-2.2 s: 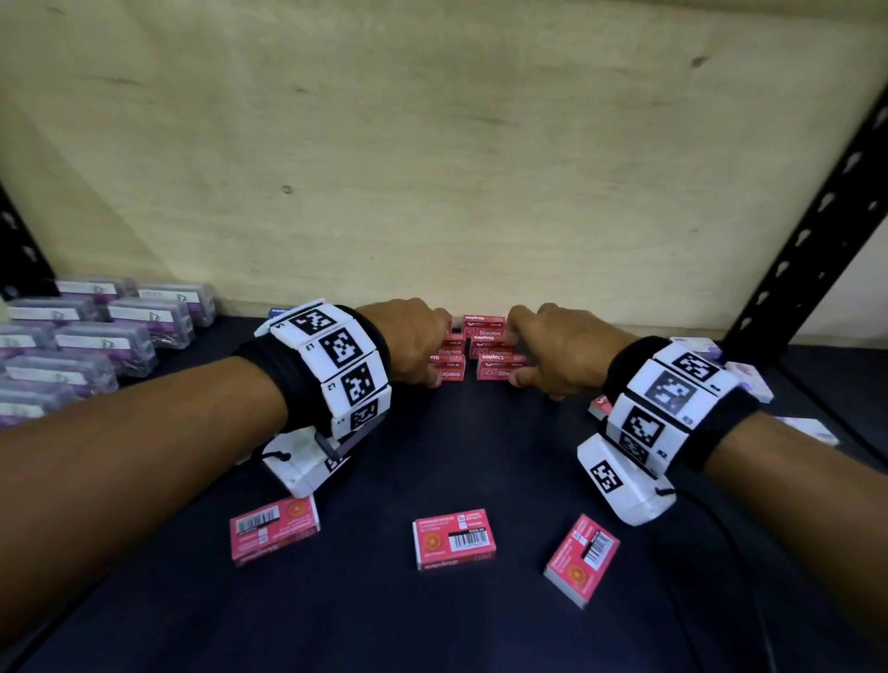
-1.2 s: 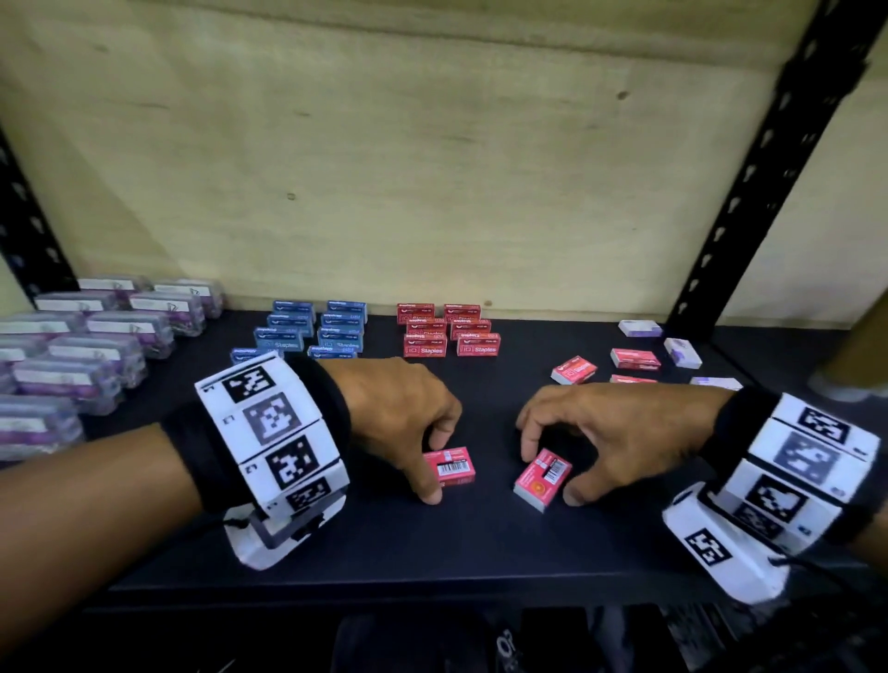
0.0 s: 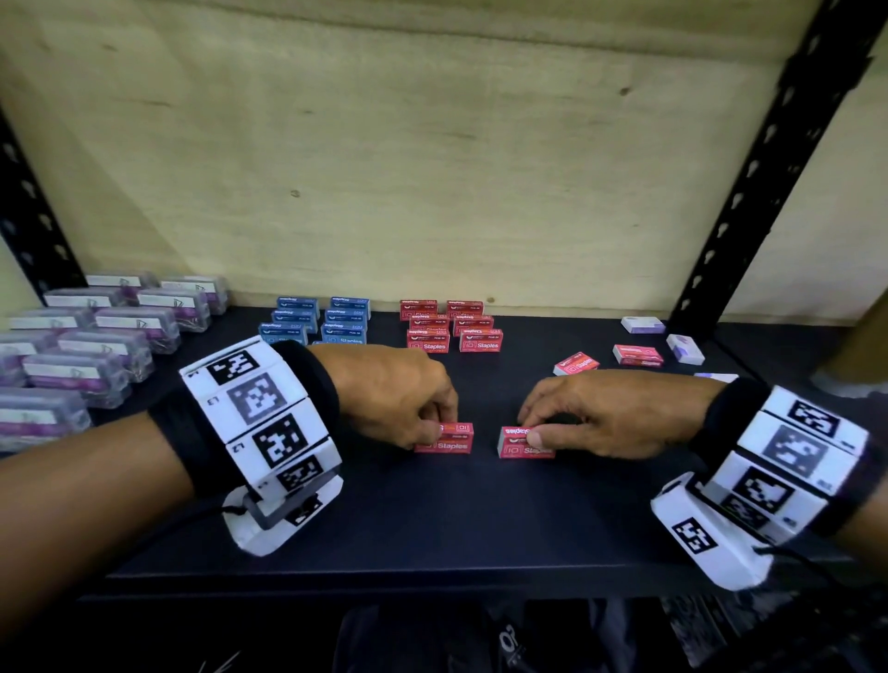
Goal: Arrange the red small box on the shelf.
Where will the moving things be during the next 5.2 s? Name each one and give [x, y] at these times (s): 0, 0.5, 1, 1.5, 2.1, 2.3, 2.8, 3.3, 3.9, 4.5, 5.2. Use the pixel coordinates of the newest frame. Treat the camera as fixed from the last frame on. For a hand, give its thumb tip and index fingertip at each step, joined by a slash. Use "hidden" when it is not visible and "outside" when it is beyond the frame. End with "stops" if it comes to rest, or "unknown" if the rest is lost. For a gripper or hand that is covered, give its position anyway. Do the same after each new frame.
small red staples box: [445, 438] [448, 438] [423, 368] [428, 359] hidden hidden hidden [431, 359] stops
small red staples box: [526, 443] [527, 441] [496, 377] [490, 358] [482, 359] stops
small red staples box: [298, 459] [298, 459] [298, 459] [298, 459] [298, 459] [298, 459] [298, 459] [298, 459] [307, 454] [397, 393] [436, 382]
small red staples box: [576, 365] [576, 365] [576, 365] [576, 365] [576, 365] [577, 368] [543, 395] [484, 401] [480, 408] [504, 392] [480, 379]
left hand: [447, 429]/[455, 436] [449, 429]/[455, 433] [423, 353]/[422, 351] [428, 346]/[428, 342] [459, 421]/[461, 396] [455, 435]/[462, 406] [455, 437]/[462, 407] [352, 433]/[351, 409] [297, 477]/[314, 443] [392, 387]/[407, 377] [435, 379]/[450, 369]
right hand: [528, 440]/[529, 446] [526, 436]/[527, 437] [491, 370]/[496, 371] [487, 353]/[490, 351] [593, 374]/[557, 361] [587, 385]/[560, 367] [544, 418]/[536, 387] [483, 417]/[483, 394] [475, 432]/[483, 410] [508, 401]/[504, 388] [478, 388]/[476, 375]

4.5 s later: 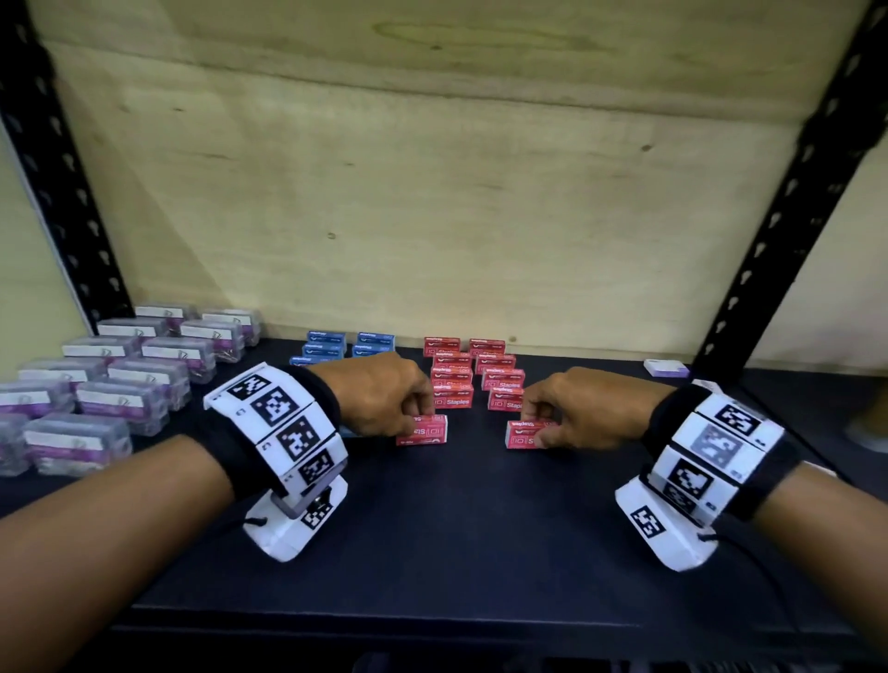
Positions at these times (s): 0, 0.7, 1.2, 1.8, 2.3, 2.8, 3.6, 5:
small red staples box: [422, 430] [460, 420] [461, 423] [454, 404] [445, 407] [451, 416] [452, 413] [458, 412]
small red staples box: [529, 434] [504, 420] [505, 423] [511, 421] [527, 418] [514, 419] [514, 416] hidden
left hand: [418, 424]/[432, 414] [460, 417]/[474, 408] [462, 421]/[473, 410] [455, 401]/[487, 388] [446, 408]/[452, 395] [453, 416]/[445, 404] [446, 431]/[445, 388] [672, 436]/[652, 415]
right hand: [532, 442]/[528, 430] [501, 428]/[499, 415] [502, 430]/[502, 417] [509, 427]/[516, 416] [526, 427]/[524, 411] [514, 422]/[514, 406] [520, 437]/[530, 397] [675, 409]/[662, 393]

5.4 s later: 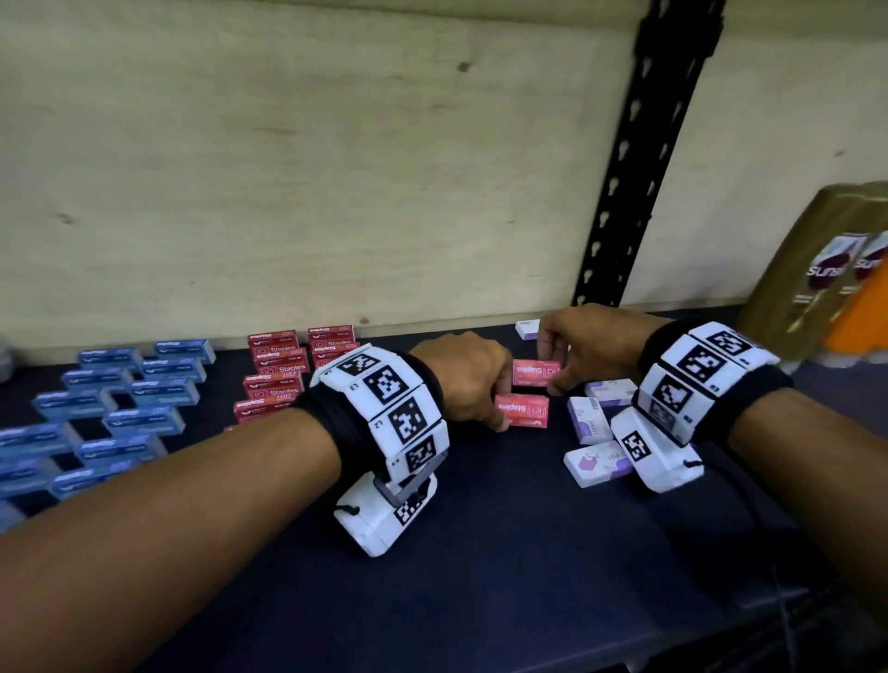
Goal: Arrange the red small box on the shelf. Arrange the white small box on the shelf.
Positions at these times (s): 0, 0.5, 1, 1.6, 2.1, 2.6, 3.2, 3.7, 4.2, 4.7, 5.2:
small red staples box: [522, 409] [442, 417] [373, 455] [272, 480] [247, 480] stops
small red staples box: [536, 372] [539, 370] [473, 422] [379, 452] [357, 466] [348, 464] stops
small white and purple box: [563, 357] [563, 357] [563, 357] [563, 357] [563, 357] [563, 357] [563, 357] [569, 354] [575, 351] [579, 349] [588, 340]
left hand: [513, 424]/[506, 395] [454, 402]/[477, 396] [385, 464]/[405, 438] [265, 504]/[279, 463] [231, 498]/[227, 481] [235, 491]/[230, 474] [234, 500]/[232, 458] [249, 441]/[231, 407] [453, 344]/[436, 331] [538, 332]/[520, 315] [516, 344]/[508, 328]
right hand: [549, 394]/[544, 360] [535, 381]/[531, 368] [471, 431]/[467, 423] [369, 462]/[372, 447] [373, 475]/[380, 456] [358, 470]/[372, 450] [360, 486]/[362, 431] [450, 425]/[459, 399] [571, 348]/[616, 349] [566, 364]/[599, 349] [571, 339]/[586, 335]

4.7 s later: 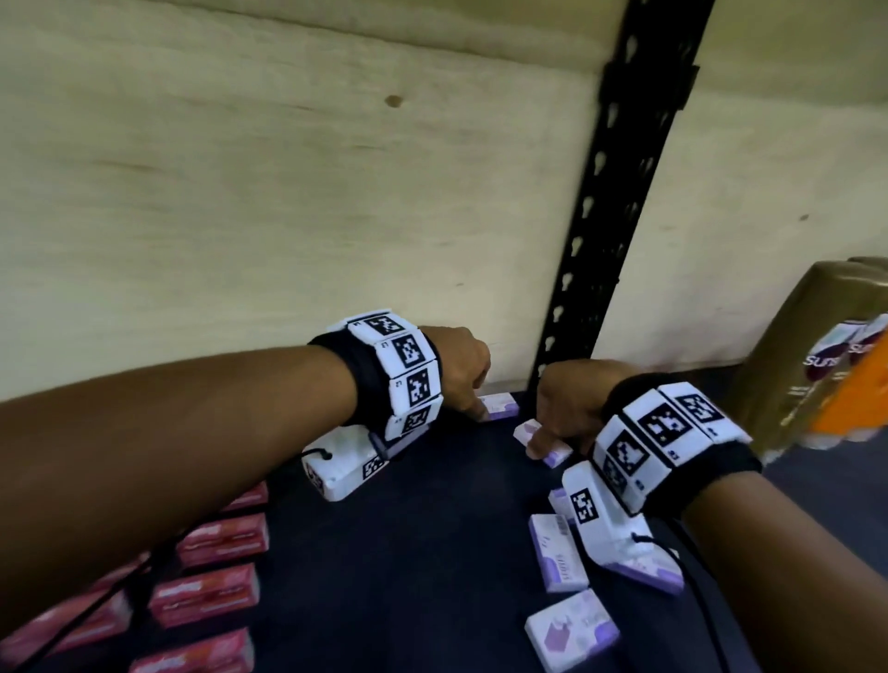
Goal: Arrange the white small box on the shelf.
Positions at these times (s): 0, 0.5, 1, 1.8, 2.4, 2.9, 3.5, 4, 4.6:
small white and purple box: [495, 407] [477, 418] [425, 430] [398, 431] [380, 423] [383, 423] [380, 430] [375, 436] [375, 436]
small white and purple box: [542, 443] [553, 431] [511, 411] [475, 421] [450, 410] stops
small white and purple box: [558, 552] [558, 552] [558, 552] [558, 552] [558, 552] [558, 552] [558, 552] [559, 553] [526, 565]
left hand: [493, 416]/[472, 390] [467, 430]/[458, 407] [428, 439]/[432, 405] [398, 432]/[382, 419] [375, 428]/[354, 412] [378, 436]/[356, 410] [469, 496]/[448, 469] [589, 571]/[548, 525] [530, 584]/[530, 545]
right hand: [527, 457]/[566, 438] [532, 423]/[550, 416] [518, 412]/[528, 413] [488, 415]/[488, 402] [463, 410]/[466, 396] [466, 410]/[469, 390] [569, 464]/[561, 443] [618, 530]/[654, 527] [640, 580]/[631, 527]

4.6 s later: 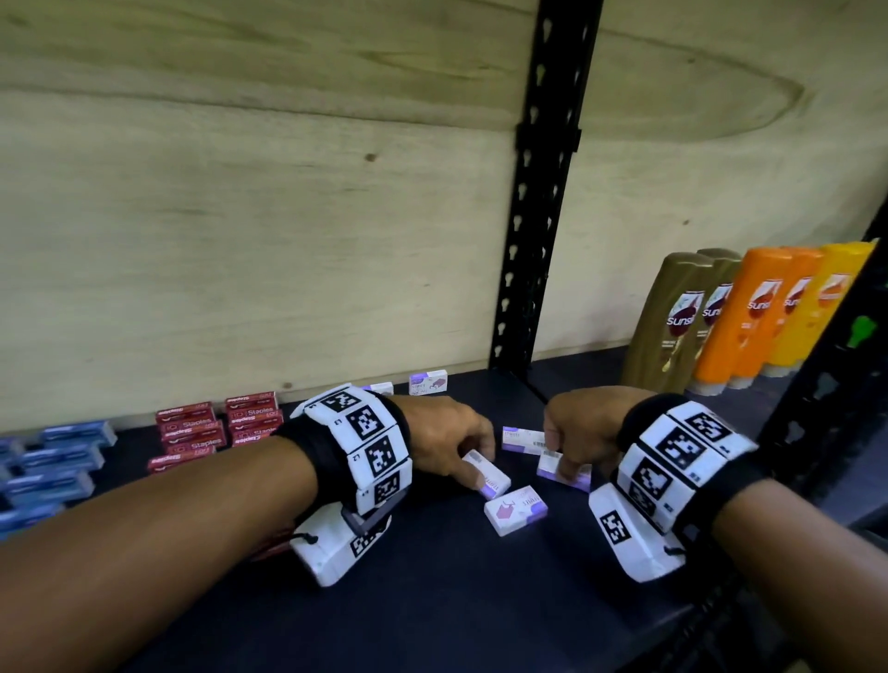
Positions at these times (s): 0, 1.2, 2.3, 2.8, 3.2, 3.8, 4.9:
small white and purple box: [484, 475] [458, 479] [404, 478] [399, 479] [393, 454] [375, 412] [372, 418]
small white and purple box: [563, 470] [555, 466] [501, 446] [499, 447] [476, 433] [438, 400] [438, 402]
left hand: [486, 483]/[487, 463] [454, 480]/[455, 466] [416, 472]/[434, 466] [389, 500]/[435, 466] [396, 452]/[387, 441] [374, 420]/[362, 401] [537, 534]/[488, 495]
right hand: [563, 478]/[560, 450] [556, 445]/[525, 457] [509, 439]/[495, 442] [506, 450]/[497, 449] [485, 429]/[482, 428] [450, 401]/[449, 391] [527, 465]/[534, 436]

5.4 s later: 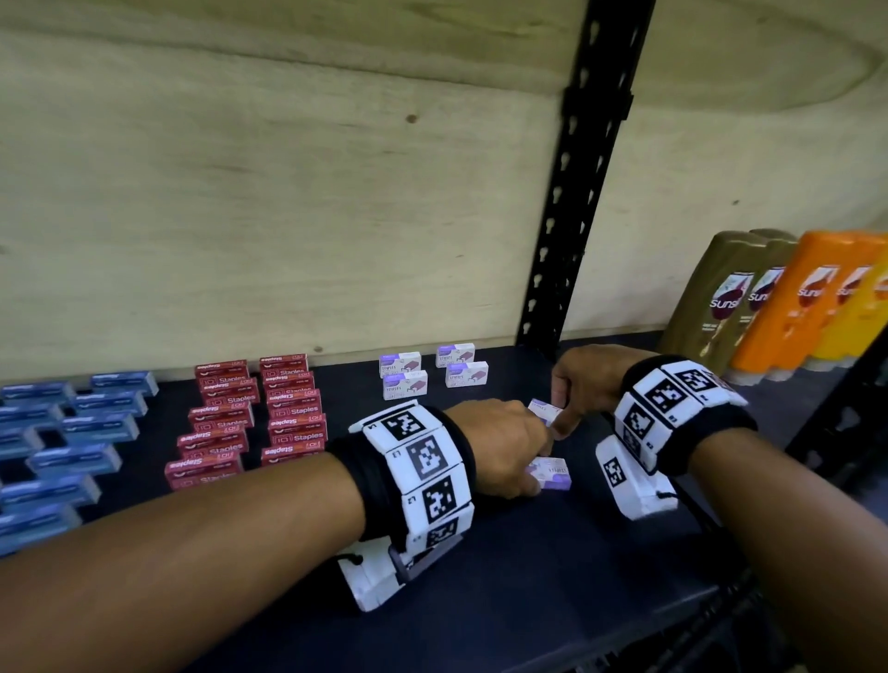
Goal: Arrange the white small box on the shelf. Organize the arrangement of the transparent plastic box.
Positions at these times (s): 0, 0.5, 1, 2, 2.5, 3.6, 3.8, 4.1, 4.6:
small white and purple box: [548, 473] [477, 463] [415, 431] [429, 410] [424, 406] hidden hidden hidden hidden
small white and purple box: [547, 413] [542, 413] [509, 407] [478, 398] [478, 397] hidden hidden hidden hidden
left hand: [543, 486]/[541, 460] [492, 474]/[507, 455] [416, 424]/[424, 412] [411, 401]/[403, 396] [414, 416]/[392, 394] outside outside outside outside
right hand: [552, 443]/[562, 414] [550, 433]/[555, 412] [524, 405]/[519, 399] [490, 397]/[489, 386] [491, 406]/[491, 363] outside outside outside outside

